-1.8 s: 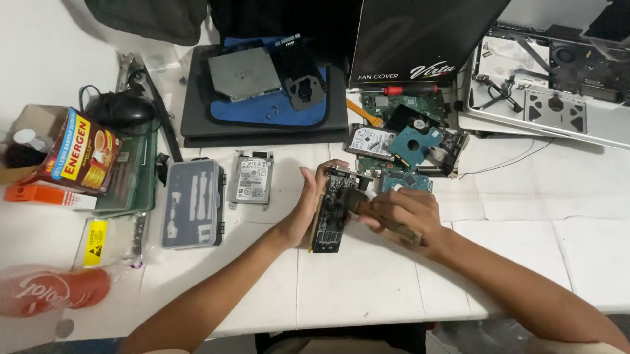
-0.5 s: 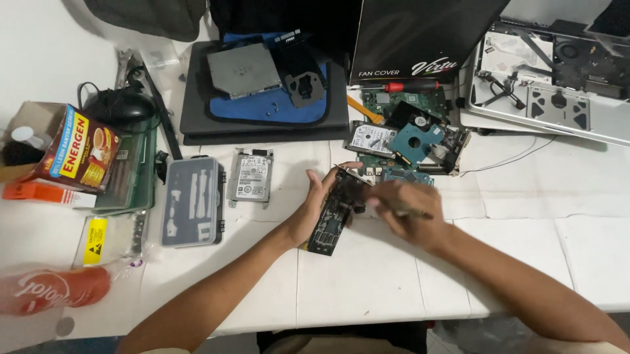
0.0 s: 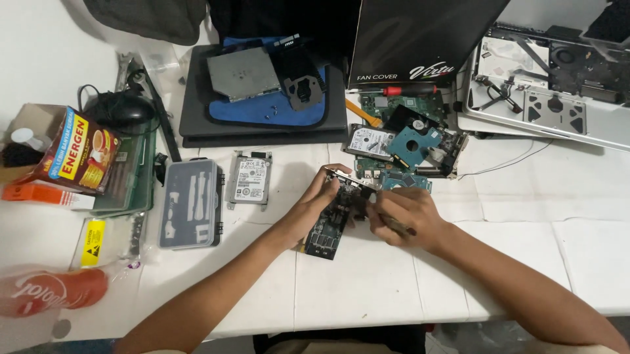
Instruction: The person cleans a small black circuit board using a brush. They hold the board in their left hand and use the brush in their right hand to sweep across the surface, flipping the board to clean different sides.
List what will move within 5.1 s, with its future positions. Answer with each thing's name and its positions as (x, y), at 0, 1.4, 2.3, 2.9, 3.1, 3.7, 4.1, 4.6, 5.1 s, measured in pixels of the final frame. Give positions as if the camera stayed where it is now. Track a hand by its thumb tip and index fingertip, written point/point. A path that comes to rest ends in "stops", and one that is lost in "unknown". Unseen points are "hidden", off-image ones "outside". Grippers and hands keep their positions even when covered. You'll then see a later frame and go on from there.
small black circuit board: (333, 216) (331, 200) (335, 201) (330, 198) stops
wooden-handled brush: (386, 219) (415, 183) (418, 177) (407, 192) (395, 222) (409, 186) (394, 225) (416, 176) (391, 225)
left hand: (323, 189)/(336, 182) (331, 203)/(351, 183) (332, 202)/(349, 186) (330, 198)/(347, 183) stops
right hand: (368, 213)/(376, 216) (400, 184)/(393, 178) (406, 175)/(394, 168) (388, 189)/(382, 186) (378, 222)/(368, 214) (396, 185)/(385, 178) (382, 226)/(370, 217) (405, 174)/(393, 167) (375, 226)/(365, 215)

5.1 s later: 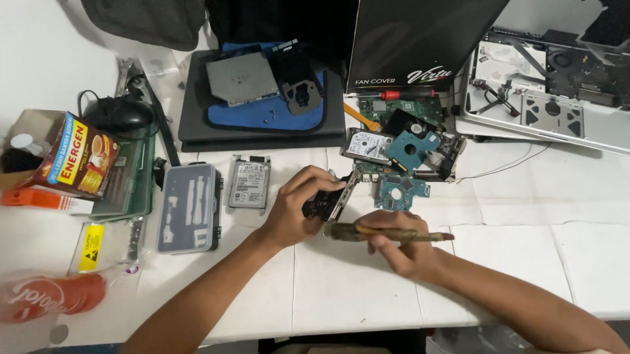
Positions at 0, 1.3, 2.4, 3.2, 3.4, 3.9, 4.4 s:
small black circuit board: (326, 205) (324, 205) (325, 206) (321, 199) (310, 183) (333, 228) (339, 231)
wooden-handled brush: (389, 234) (393, 228) (400, 207) (397, 211) (379, 257) (368, 260) (376, 228)
left hand: (324, 207)/(345, 189) (324, 203)/(343, 190) (324, 203)/(344, 190) (320, 199)/(339, 182) (321, 188)/(320, 163) (317, 175)/(373, 170) (313, 179)/(334, 178)
right hand: (374, 235)/(364, 224) (378, 227)/(366, 216) (383, 203)/(374, 200) (382, 211)/(377, 196) (362, 256)/(359, 239) (348, 259)/(351, 250) (363, 231)/(360, 224)

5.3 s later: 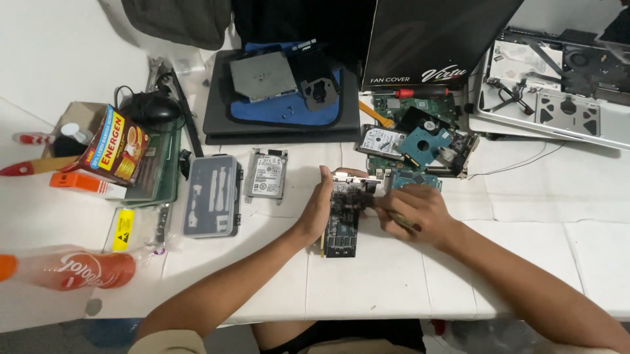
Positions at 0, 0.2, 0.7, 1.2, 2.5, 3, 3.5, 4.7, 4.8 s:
small black circuit board: (344, 216) (343, 216) (345, 216) (346, 211) (349, 214) (349, 209) (351, 213) (348, 201) (353, 204)
wooden-handled brush: (386, 211) (384, 213) (384, 216) (400, 214) (376, 183) (374, 181) (378, 186) (389, 211) (378, 244)
left hand: (322, 162)/(371, 173) (319, 162)/(372, 173) (321, 164)/(370, 179) (316, 161)/(357, 170) (367, 200)/(365, 180) (375, 199)/(368, 178) (369, 199)/(364, 181) (333, 151)/(369, 159) (328, 153)/(378, 157)

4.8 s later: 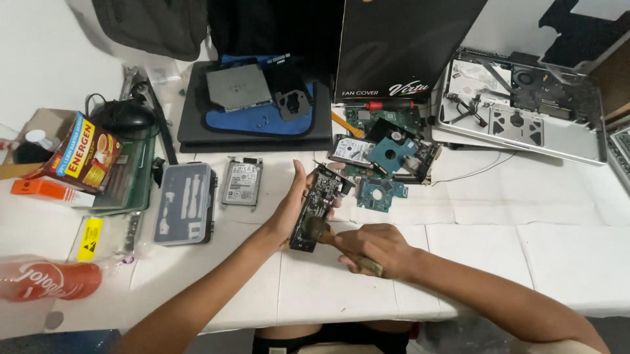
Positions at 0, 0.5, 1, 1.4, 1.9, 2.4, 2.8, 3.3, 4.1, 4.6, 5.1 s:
wooden-handled brush: (343, 247) (358, 219) (364, 213) (366, 205) (352, 240) (346, 243) (350, 235) (368, 203) (359, 227) (353, 237) (365, 218)
left hand: (291, 160)/(340, 164) (304, 179)/(339, 175) (317, 179)/(339, 166) (319, 178)/(341, 167) (308, 159)/(341, 162) (301, 169)/(336, 170) (301, 166)/(340, 169) (302, 169)/(344, 166) (311, 174)/(349, 173) (293, 169)/(347, 171) (295, 172)/(347, 175)
right hand: (352, 231)/(350, 219) (354, 230)/(352, 219) (358, 220)/(355, 209) (361, 215)/(357, 204) (349, 239)/(344, 229) (344, 246)/(340, 234) (348, 242)/(343, 229) (362, 216)/(357, 206) (356, 231)/(350, 222) (350, 242)/(343, 231) (360, 226)/(355, 216)

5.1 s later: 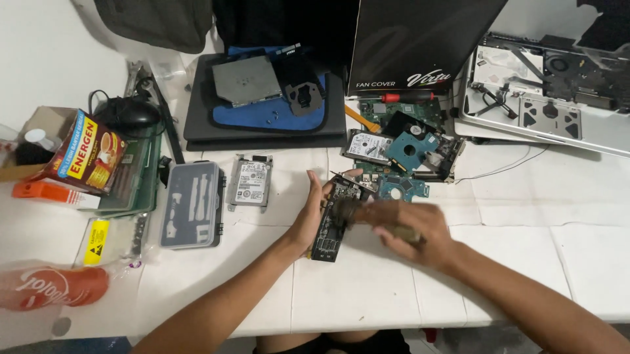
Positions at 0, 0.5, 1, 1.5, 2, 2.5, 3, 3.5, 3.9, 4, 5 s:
wooden-handled brush: (380, 221) (366, 253) (378, 215) (368, 242) (378, 215) (365, 248) (383, 202) (371, 230) (379, 216) (376, 218) (387, 204)
left hand: (304, 172)/(361, 174) (305, 168)/(360, 173) (304, 163)/(353, 176) (296, 176)/(348, 173) (297, 176)/(354, 168) (297, 169)/(347, 160) (295, 174)/(346, 160) (299, 167)/(353, 159) (311, 179)/(333, 176) (314, 179)/(333, 171) (349, 167)/(337, 168)
right hand: (375, 230)/(370, 220) (360, 250)/(355, 240) (370, 228)/(363, 219) (365, 244)/(358, 232) (371, 228)/(366, 214) (359, 250)/(352, 234) (376, 212)/(371, 200) (370, 233)/(363, 220) (373, 230)/(365, 220) (373, 228)/(365, 217) (376, 205)/(374, 194)

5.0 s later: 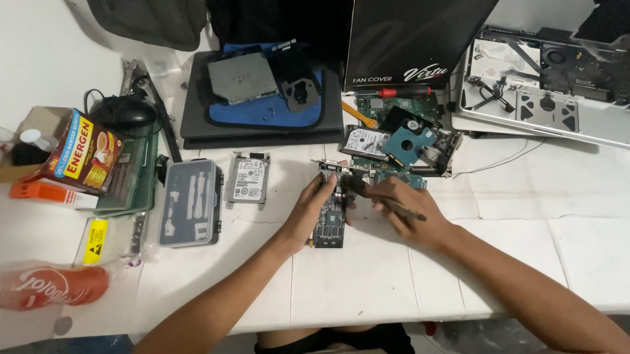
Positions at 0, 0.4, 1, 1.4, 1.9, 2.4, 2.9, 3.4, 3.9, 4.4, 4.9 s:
wooden-handled brush: (386, 201) (385, 196) (391, 205) (395, 206) (398, 209) (401, 207) (401, 209) (401, 210) (396, 215) stops
left hand: (347, 165)/(335, 166) (339, 174)/(328, 168) (338, 183)/(342, 176) (338, 183)/(344, 178) (344, 176)/(352, 177) (338, 178)/(342, 183) (338, 179)/(348, 188) (340, 180)/(354, 190) (349, 216)/(357, 195) (346, 220)/(360, 207) (342, 216)/(355, 203)

